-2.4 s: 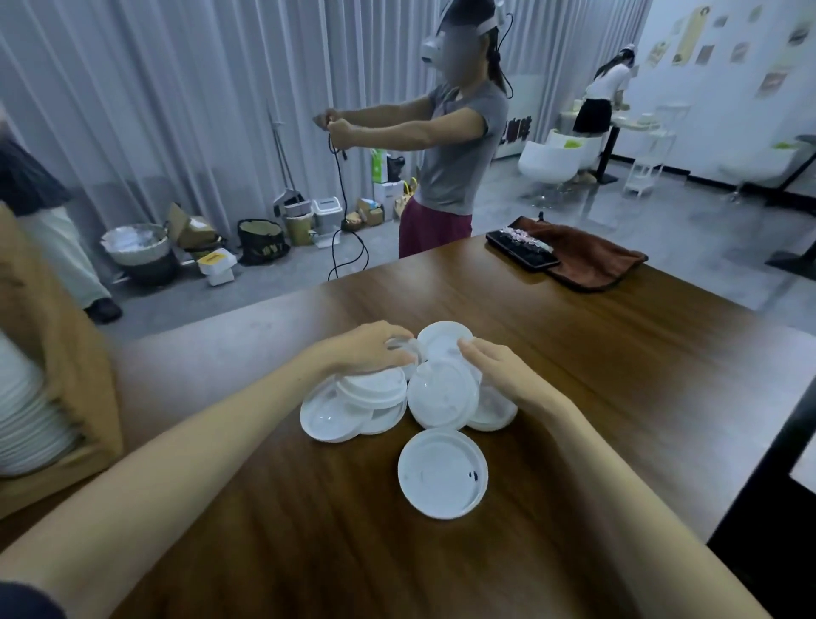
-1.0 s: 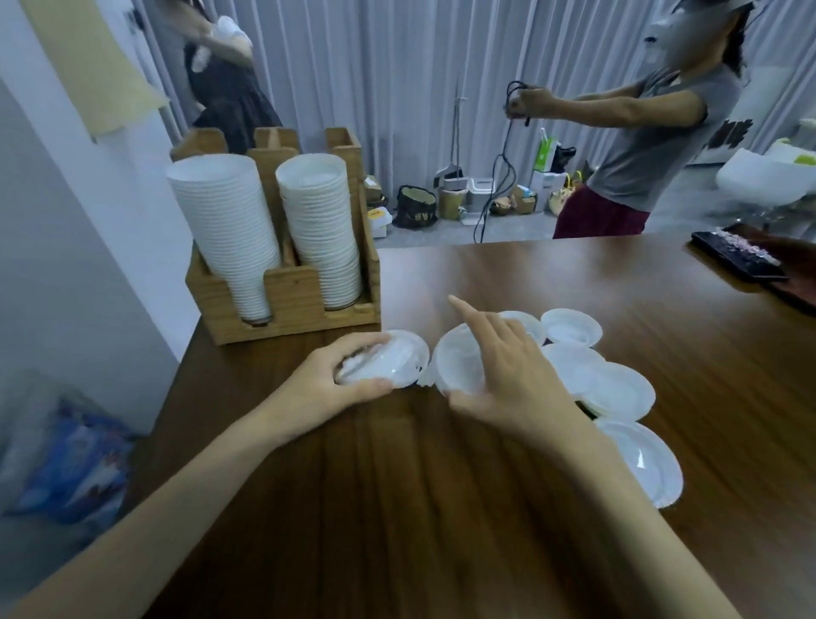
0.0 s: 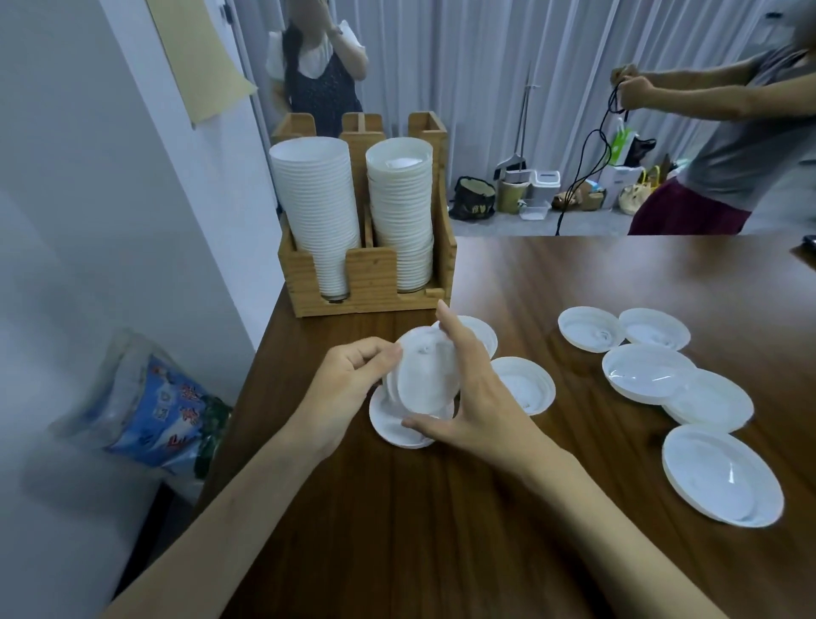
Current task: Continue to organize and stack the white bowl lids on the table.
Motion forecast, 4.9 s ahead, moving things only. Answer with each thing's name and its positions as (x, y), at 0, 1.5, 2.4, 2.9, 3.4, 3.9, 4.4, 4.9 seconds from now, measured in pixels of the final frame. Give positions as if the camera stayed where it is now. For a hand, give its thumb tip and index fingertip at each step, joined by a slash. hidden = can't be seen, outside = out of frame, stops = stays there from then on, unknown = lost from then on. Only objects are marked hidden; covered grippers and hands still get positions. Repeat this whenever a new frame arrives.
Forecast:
large white bowl lid: (425, 370) (414, 404) (459, 398) (459, 398) hidden hidden hidden hidden
large white bowl lid: (469, 337) (469, 337) (469, 337) (473, 316) (453, 390) stops
small white bowl lid: (520, 385) (520, 385) (500, 377) (501, 373) (503, 374) (506, 373) (512, 374) (566, 407)
left hand: (400, 343)/(419, 360) (412, 438)/(416, 430) (459, 356)/(463, 354) (469, 324)/(465, 334) (455, 426)/(454, 428) (458, 429)/(461, 432) (458, 425)/(464, 424) (477, 426)/(467, 423)
right hand: (398, 419)/(435, 302) (400, 445)/(430, 336) (498, 383)/(515, 320) (497, 366)/(504, 387) (492, 379)/(499, 399) (496, 382)/(502, 404) (498, 370)/(479, 371) (493, 382)/(515, 321)

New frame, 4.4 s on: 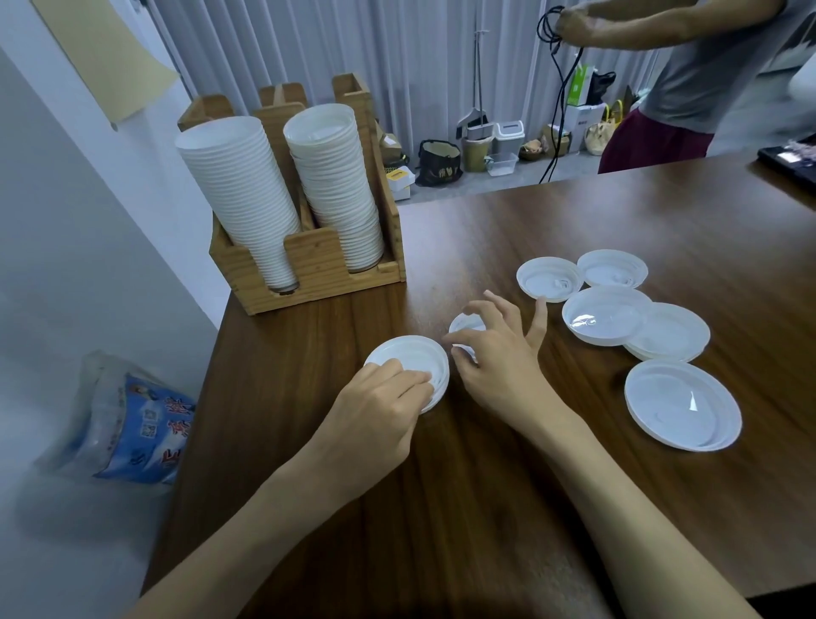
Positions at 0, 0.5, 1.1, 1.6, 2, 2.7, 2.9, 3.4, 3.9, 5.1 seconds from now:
large white bowl lid: (407, 371) (404, 367) (394, 352) (394, 352) (394, 352) (394, 352) (394, 352) (394, 352) (394, 352) hidden
small white bowl lid: (477, 337) (522, 365) stops
large white bowl lid: (682, 405) (682, 405) (682, 405) (674, 402) (651, 363) (400, 308) (373, 306) (403, 309) (375, 309) (385, 342)
left hand: (418, 400)/(428, 397) (437, 398)/(431, 395) (440, 379)/(445, 351) (546, 396)/(547, 381) (529, 380)/(558, 317) (389, 348)/(410, 329) (363, 348)/(379, 327) (402, 354)/(396, 314) (375, 341)/(384, 321) (405, 367)/(415, 367)
right hand: (456, 337)/(438, 340) (454, 349)/(468, 284) (471, 374)/(494, 287) (708, 391)/(731, 356) (703, 343)/(668, 324) (439, 286)/(428, 279) (431, 284)/(414, 285) (413, 303)/(394, 273) (423, 293)/(406, 294) (429, 343)/(415, 332)

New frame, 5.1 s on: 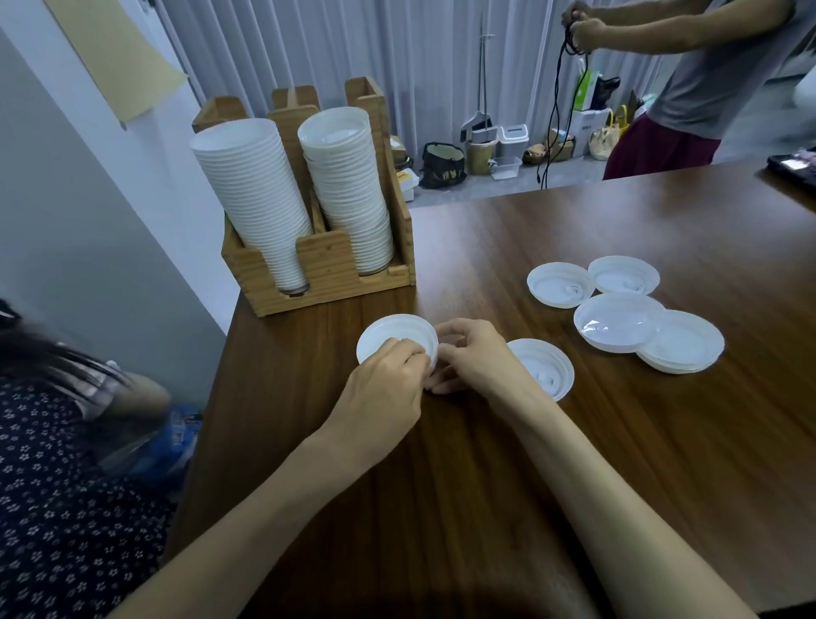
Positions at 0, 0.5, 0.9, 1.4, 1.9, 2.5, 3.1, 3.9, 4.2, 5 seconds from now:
small white bowl lid: (560, 285) (560, 285) (560, 283) (546, 307) (534, 347) (535, 358) (540, 369) stops
large white bowl lid: (618, 322) (618, 322) (618, 322) (618, 322) (618, 322) (618, 322) (618, 322) (619, 308) (549, 290) (428, 318)
large white bowl lid: (396, 346) (416, 335) (429, 324) (429, 324) (429, 324) (429, 324) (429, 324) (429, 324) (429, 324) hidden
left hand: (417, 372)/(426, 371) (437, 373)/(439, 359) (460, 347)/(460, 336) (512, 319)/(525, 302) (478, 349)/(495, 355) (478, 368)/(502, 374) (484, 401)/(512, 395) (498, 378)/(533, 375) (512, 319)/(521, 291) (417, 345)/(438, 327)
right hand: (440, 347)/(425, 336) (490, 305)/(484, 310) (549, 315)/(546, 327) (552, 350)/(516, 325) (600, 356)/(584, 339) (579, 373)/(550, 366) (567, 365)/(553, 364) (591, 321)/(661, 254) (513, 321)/(601, 221) (424, 370)/(466, 251)

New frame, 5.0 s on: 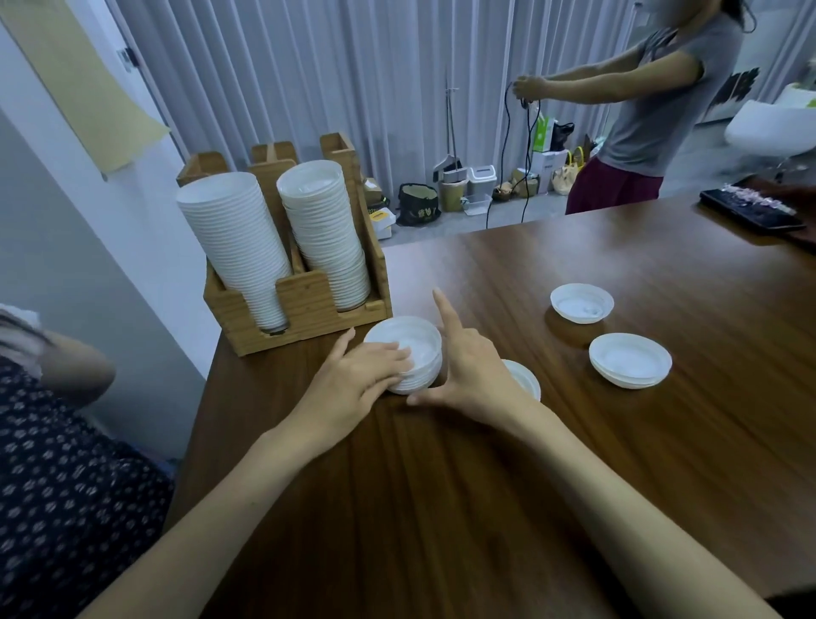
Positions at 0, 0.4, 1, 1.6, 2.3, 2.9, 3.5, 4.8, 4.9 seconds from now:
small white bowl lid: (630, 359) (630, 359) (630, 359) (627, 355) (544, 347) (498, 369) (506, 388) (518, 385) (518, 385)
small white bowl lid: hidden hidden hidden hidden (622, 358) (622, 358) (622, 358) (580, 348) (556, 347)
left hand: (394, 376)/(413, 357) (398, 372)/(415, 354) (406, 357)/(417, 348) (530, 375)/(531, 368) (495, 343)/(514, 331) (495, 402)/(499, 388) (507, 415)/(512, 407) (526, 394)/(527, 354) (532, 391)/(538, 353)
right hand: (402, 399)/(436, 286) (397, 378)/(434, 281) (408, 371)/(436, 286) (584, 359)/(650, 321) (530, 385)/(556, 282) (558, 361)/(543, 372) (543, 374)/(528, 382) (603, 342)/(589, 330) (574, 340)/(557, 329)

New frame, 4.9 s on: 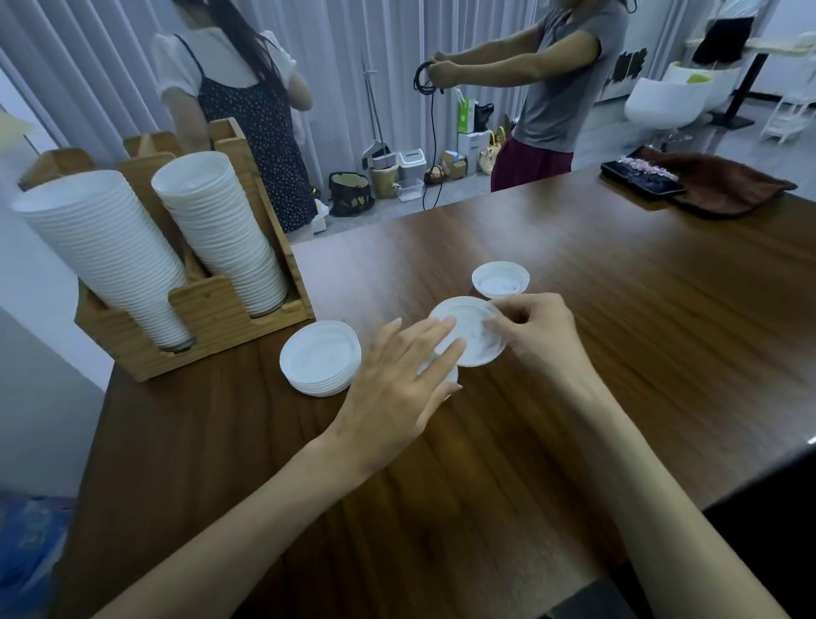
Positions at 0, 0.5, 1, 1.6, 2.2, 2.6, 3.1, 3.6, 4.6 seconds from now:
small white bowl lid: (500, 279) (500, 279) (500, 279) (500, 279) (494, 271) (406, 313) (403, 344) (421, 362) (391, 308)
small white bowl lid: (467, 331) (411, 343) (420, 367) (419, 370) (423, 370) (423, 370) (423, 370) hidden hidden
left hand: (452, 376)/(456, 337) (410, 380)/(421, 365) (423, 398)/(429, 386) (414, 411)/(426, 381) (434, 401)/(429, 381) (394, 349)/(405, 315) (407, 375)/(417, 358) (427, 385)/(437, 376) (372, 341)/(403, 321)
right hand: (490, 319)/(474, 310) (459, 332)/(451, 341) (454, 355)/(439, 356) (445, 344)/(445, 358) (496, 314)/(484, 298) (470, 342)/(426, 343) (475, 339)/(437, 305) (423, 414)/(436, 302) (414, 313)/(393, 300)

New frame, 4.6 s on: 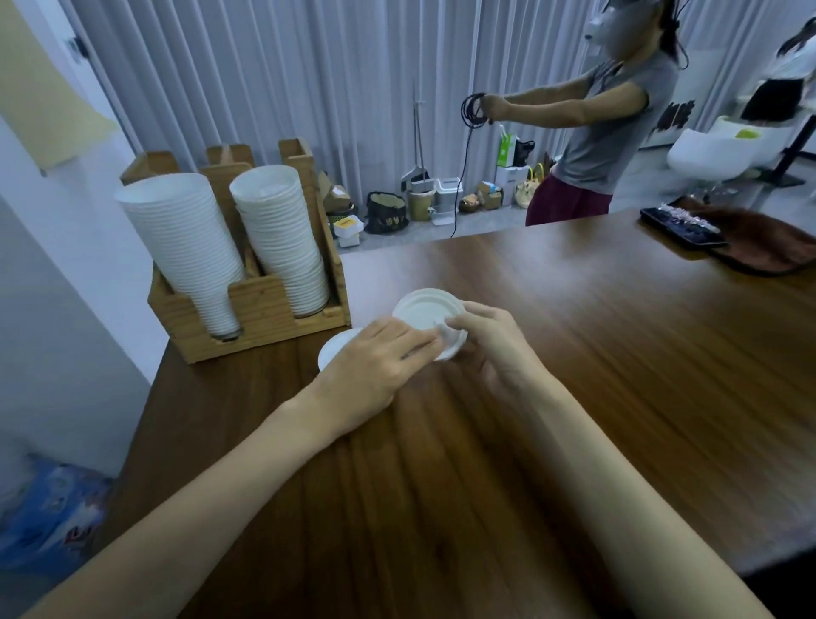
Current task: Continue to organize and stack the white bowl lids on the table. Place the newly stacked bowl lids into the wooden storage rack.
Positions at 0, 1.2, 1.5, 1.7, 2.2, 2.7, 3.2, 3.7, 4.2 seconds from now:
small white bowl lid: (428, 323) (243, 139) (272, 161) (277, 168) (280, 178) (267, 160) (257, 164) stops
large white bowl lid: (344, 354) (344, 354) (344, 354) (344, 354) (344, 354) (344, 354) (354, 359) (338, 335) (184, 259)
left hand: (408, 351)/(439, 336) (244, 151)/(237, 144) (281, 151)/(276, 142) (287, 158)/(281, 149) (290, 167)/(285, 163) (276, 161)/(282, 167) (351, 369)/(349, 341) (343, 374)/(332, 339) (192, 302)/(190, 263)
right hand: (450, 330)/(431, 315) (291, 155)/(290, 152) (288, 213)/(297, 199) (280, 213)/(283, 196) (266, 210)/(279, 185) (300, 214)/(321, 169) (380, 328)/(392, 338) (356, 332)/(359, 330) (208, 253)/(219, 247)

